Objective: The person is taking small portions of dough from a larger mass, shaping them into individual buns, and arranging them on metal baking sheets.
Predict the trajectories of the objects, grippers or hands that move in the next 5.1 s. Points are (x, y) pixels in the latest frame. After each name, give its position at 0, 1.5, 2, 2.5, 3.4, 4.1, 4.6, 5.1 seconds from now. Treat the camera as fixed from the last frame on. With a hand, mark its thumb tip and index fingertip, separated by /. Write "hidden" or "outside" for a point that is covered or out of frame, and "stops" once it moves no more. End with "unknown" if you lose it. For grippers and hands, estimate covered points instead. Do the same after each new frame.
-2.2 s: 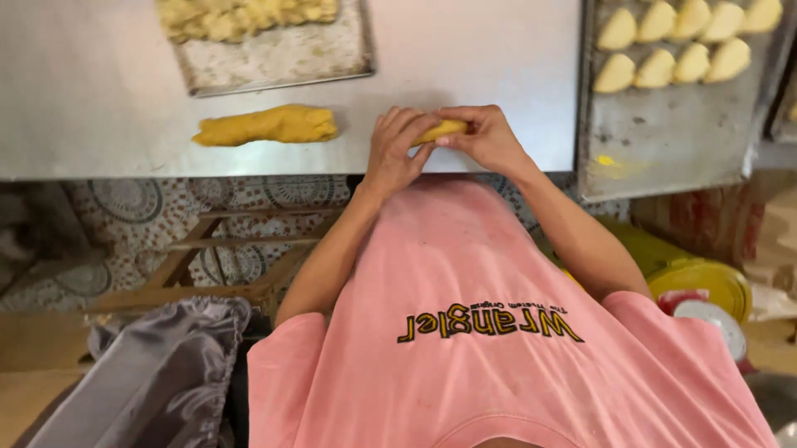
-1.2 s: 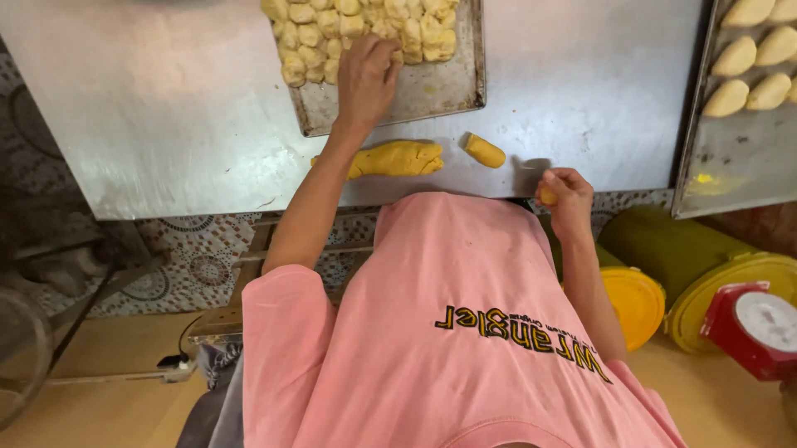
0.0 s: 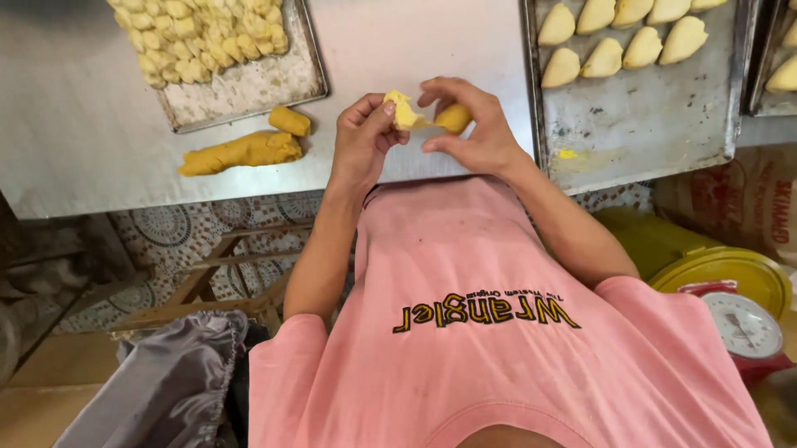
small ball of yellow filling: (452, 118) (424, 156) (433, 150) (411, 143) (414, 122) hidden hidden hidden
pale dough piece: (402, 111) (400, 148) (403, 146) (400, 131) (409, 115) (429, 114) (438, 116) (444, 116)
left hand: (395, 107)/(398, 104) (409, 143)/(400, 150) (407, 149)/(399, 156) (414, 152)/(406, 134) (399, 115)/(399, 95) (418, 82)/(438, 87) (491, 146)/(495, 94) (472, 154)/(435, 108)
right hand: (416, 147)/(420, 94) (394, 175)/(400, 119) (405, 161)/(410, 133) (399, 163)/(405, 120) (408, 127)/(415, 100) (430, 146)/(433, 107) (468, 148)/(479, 141) (436, 148)/(442, 100)

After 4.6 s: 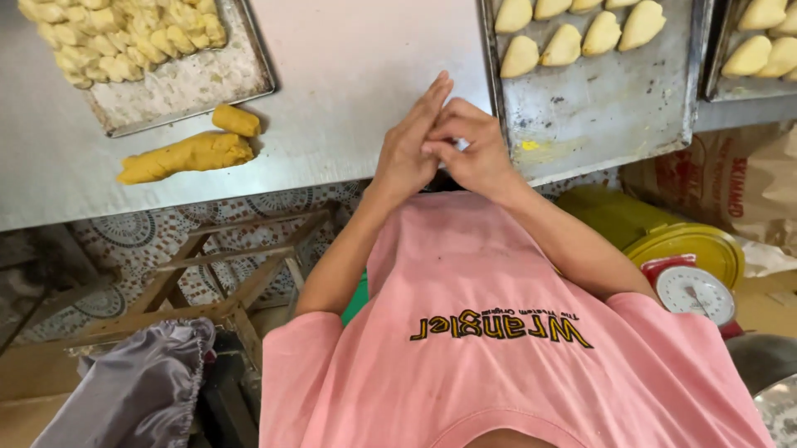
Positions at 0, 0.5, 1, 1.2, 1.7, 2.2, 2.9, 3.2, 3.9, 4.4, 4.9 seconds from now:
short chunk of yellow filling: (237, 121) (237, 121) (237, 121) (237, 121) (237, 121) (282, 130) (351, 144) (390, 132) (268, 126) stops
pale dough piece: (389, 111) (400, 108) (386, 112) (381, 113) (391, 118) (396, 123) (668, 6) (682, 12) stops
small ball of yellow filling: hidden hidden hidden hidden hidden hidden hidden hidden (330, 105) (336, 132) (377, 123)
left hand: (447, 142)/(446, 88) (430, 148)/(389, 101) (327, 142)/(290, 101) (351, 142)/(335, 101) (380, 179)/(394, 159) (248, 127)/(246, 105) (372, 155)/(347, 133) (402, 141)/(389, 121) (235, 83)/(219, 65) (204, 18)/(194, 13) (333, 120)/(320, 92)
right hand: (420, 148)/(431, 140) (396, 141)/(397, 90) (318, 84)/(339, 32) (324, 64)/(346, 22) (389, 124)/(395, 112) (395, 142)/(407, 111) (666, 17)/outside (404, 146)/(396, 99) (334, 105)/(333, 92) (335, 124)/(341, 128) (330, 136)/(322, 101)

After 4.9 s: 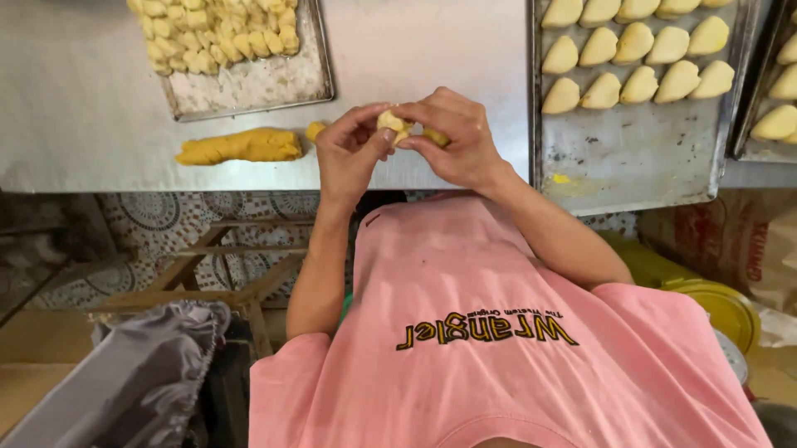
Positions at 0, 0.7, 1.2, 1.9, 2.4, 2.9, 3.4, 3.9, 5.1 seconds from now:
small ball of yellow filling: (436, 134) (398, 154) (396, 140) (388, 150) (400, 135) (377, 110) hidden hidden hidden
pale dough piece: (392, 126) (362, 140) (386, 126) (386, 127) (392, 124) (373, 108) (393, 110) (425, 170) (402, 134)
left hand: (392, 129)/(385, 103) (368, 146)/(367, 145) (398, 146)/(394, 130) (379, 133)/(377, 129) (392, 132)/(390, 117) (390, 129)/(379, 69) (380, 77)/(406, 78) (465, 188)/(455, 125) (337, 159)/(298, 109)
right hand: (392, 141)/(391, 109) (362, 157)/(376, 142) (386, 157)/(396, 132) (389, 138)/(395, 120) (401, 121)/(404, 109) (390, 114)/(395, 99) (391, 121)/(394, 95) (434, 171)/(439, 153) (369, 103)/(395, 68)

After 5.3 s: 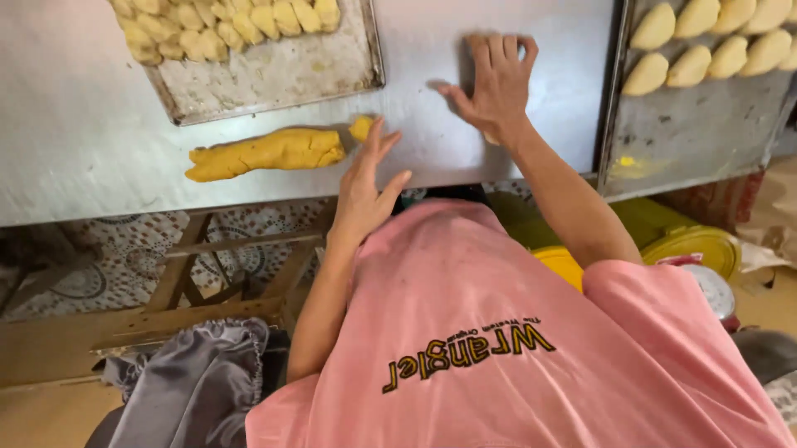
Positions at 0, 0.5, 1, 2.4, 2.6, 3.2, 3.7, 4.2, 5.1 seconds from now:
short chunk of yellow filling: (361, 127) (361, 127) (367, 122) (373, 147) (351, 140) (288, 119) stops
pale dough piece: (492, 137) (502, 129) (494, 137) (644, 112) stops
small ball of yellow filling: hidden hidden hidden (403, 142) (396, 127) (425, 168) (522, 150) (554, 137) (537, 147)
pale dough piece: hidden hidden hidden hidden hidden (196, 1) (472, 140) (508, 138) (538, 131)
left hand: (412, 178)/(386, 127) (466, 173)/(500, 148) (383, 148)/(395, 131) (381, 158)/(365, 138) (319, 134)/(305, 124) (206, 1)/(204, 0) (467, 133)/(458, 131) (501, 130)/(500, 134) (529, 146)/(531, 129)
right hand: (447, 95)/(473, 52) (511, 145)/(510, 143) (488, 113)/(511, 79) (402, 145)/(395, 128) (405, 124)/(397, 112) (410, 161)/(422, 158) (477, 156)/(488, 144) (525, 141)/(530, 128) (530, 151)/(539, 114)

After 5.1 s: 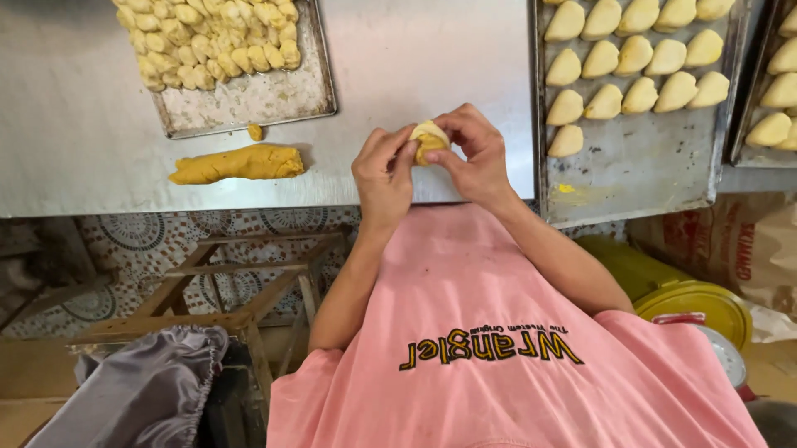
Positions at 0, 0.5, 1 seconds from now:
small ball of yellow filling: (430, 148) (409, 158) hidden
pale dough piece: (428, 134) (415, 151) (448, 151)
left hand: (416, 144)/(417, 130) (427, 156)/(418, 110) (448, 138)/(459, 123)
right hand: (427, 153)/(435, 124) (419, 143)/(427, 136) (448, 155)/(457, 131)

